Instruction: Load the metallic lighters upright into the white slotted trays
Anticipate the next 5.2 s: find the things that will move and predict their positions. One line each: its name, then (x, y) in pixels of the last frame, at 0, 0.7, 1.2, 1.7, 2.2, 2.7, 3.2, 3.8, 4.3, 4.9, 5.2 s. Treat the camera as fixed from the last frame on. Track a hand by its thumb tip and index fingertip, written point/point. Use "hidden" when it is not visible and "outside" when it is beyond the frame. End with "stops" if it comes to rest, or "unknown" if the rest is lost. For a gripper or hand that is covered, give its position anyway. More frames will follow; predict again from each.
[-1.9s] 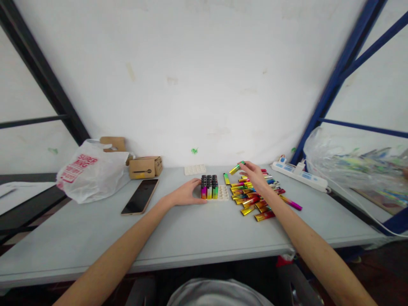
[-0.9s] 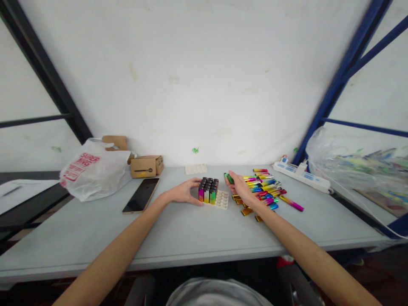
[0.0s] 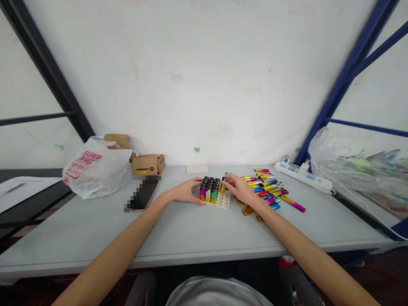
green and gold lighter: (228, 178) (228, 178) (228, 178) (230, 171) (236, 171) (235, 176) (237, 172) (225, 187) stops
right hand: (222, 181)/(225, 183) (242, 186)/(245, 186) (235, 176)/(235, 177) (231, 175)/(228, 169) (230, 169)/(234, 178) (227, 173)/(234, 182) (231, 172)/(233, 178) (225, 187)/(231, 193) (223, 187)/(233, 194) (265, 170)/(260, 166) (261, 172)/(260, 173)

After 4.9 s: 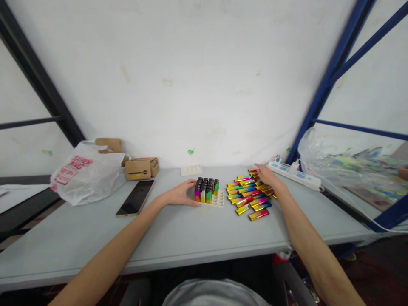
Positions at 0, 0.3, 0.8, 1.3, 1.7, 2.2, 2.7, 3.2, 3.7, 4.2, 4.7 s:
red and gold lighter: (253, 171) (255, 174) (253, 163) (231, 173) (226, 177) (225, 182) (226, 180) (222, 184) (216, 190) (212, 188) (212, 188)
right hand: (258, 170)/(254, 166) (255, 173)/(253, 173) (251, 163)/(251, 162) (230, 167)/(230, 177) (220, 175)/(227, 184) (219, 181)/(227, 189) (220, 178)/(227, 187) (219, 184)/(227, 191) (214, 193)/(220, 192) (242, 176)/(241, 175) (242, 178)/(241, 180)

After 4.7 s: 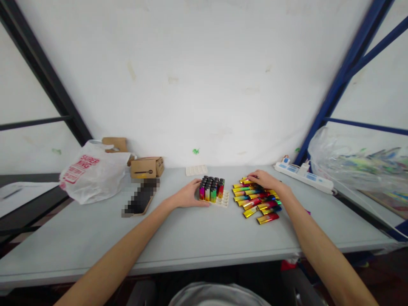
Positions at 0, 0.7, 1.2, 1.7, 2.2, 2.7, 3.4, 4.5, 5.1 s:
magenta and gold lighter: (248, 179) (247, 173) (241, 177) (235, 179) (232, 181) (223, 190) (219, 191) stops
silver and gold lighter: hidden hidden hidden hidden hidden hidden hidden (250, 171) (239, 175)
right hand: (248, 178)/(247, 181) (248, 172)/(249, 175) (239, 167)/(240, 174) (232, 169)/(236, 183) (231, 170)/(227, 186) (221, 187)/(224, 188) (217, 191)/(222, 189) (250, 176)/(249, 175) (239, 166)/(236, 176)

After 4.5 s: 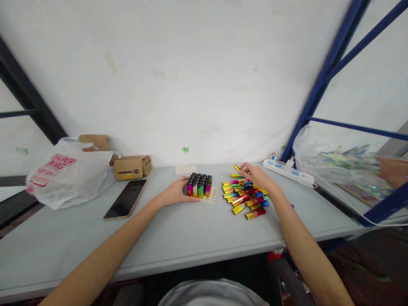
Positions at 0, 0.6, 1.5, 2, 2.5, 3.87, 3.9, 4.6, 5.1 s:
silver and gold lighter: (240, 169) (229, 174) (223, 176) (224, 175) (216, 189) (207, 192) stops
green and gold lighter: (237, 176) (237, 176) (237, 176) (237, 176) (237, 176) (237, 176) (237, 176) (234, 166) (231, 173)
right hand: (239, 174)/(239, 173) (228, 164)/(225, 174) (217, 174)/(225, 183) (218, 176)/(227, 183) (213, 182)/(222, 191) (243, 163)/(243, 172) (243, 164)/(244, 171) (235, 167)/(234, 166) (228, 165)/(227, 173)

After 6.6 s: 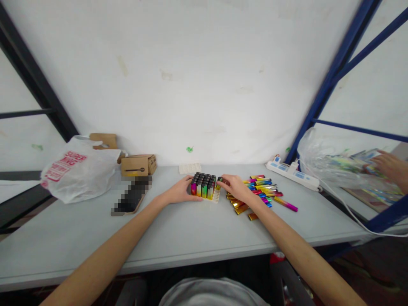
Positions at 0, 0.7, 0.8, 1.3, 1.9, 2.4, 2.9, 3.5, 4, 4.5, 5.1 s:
magenta and gold lighter: (234, 183) (234, 183) (234, 183) (232, 176) (229, 171) (231, 177) (230, 176) (221, 184) stops
right hand: (216, 183)/(222, 187) (245, 170)/(241, 169) (242, 176)/(240, 175) (237, 174)/(238, 174) (227, 173)/(224, 170) (223, 174)/(231, 184) (223, 174)/(227, 180) (219, 182)/(226, 190) (217, 186)/(225, 189) (256, 174)/(251, 172) (261, 180)/(258, 173)

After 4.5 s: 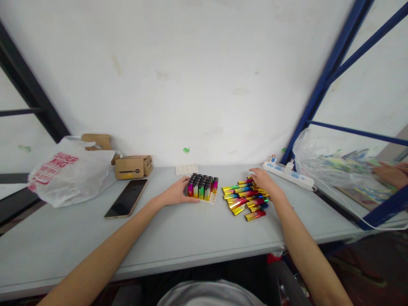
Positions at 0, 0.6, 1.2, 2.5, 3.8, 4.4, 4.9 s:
silver and gold lighter: hidden hidden hidden (226, 176) (215, 188) stops
right hand: (253, 175)/(248, 172) (258, 180)/(255, 174) (256, 178)/(255, 174) (224, 166)/(228, 183) (214, 187)/(216, 185) (215, 185)/(224, 187) (249, 178)/(250, 176)

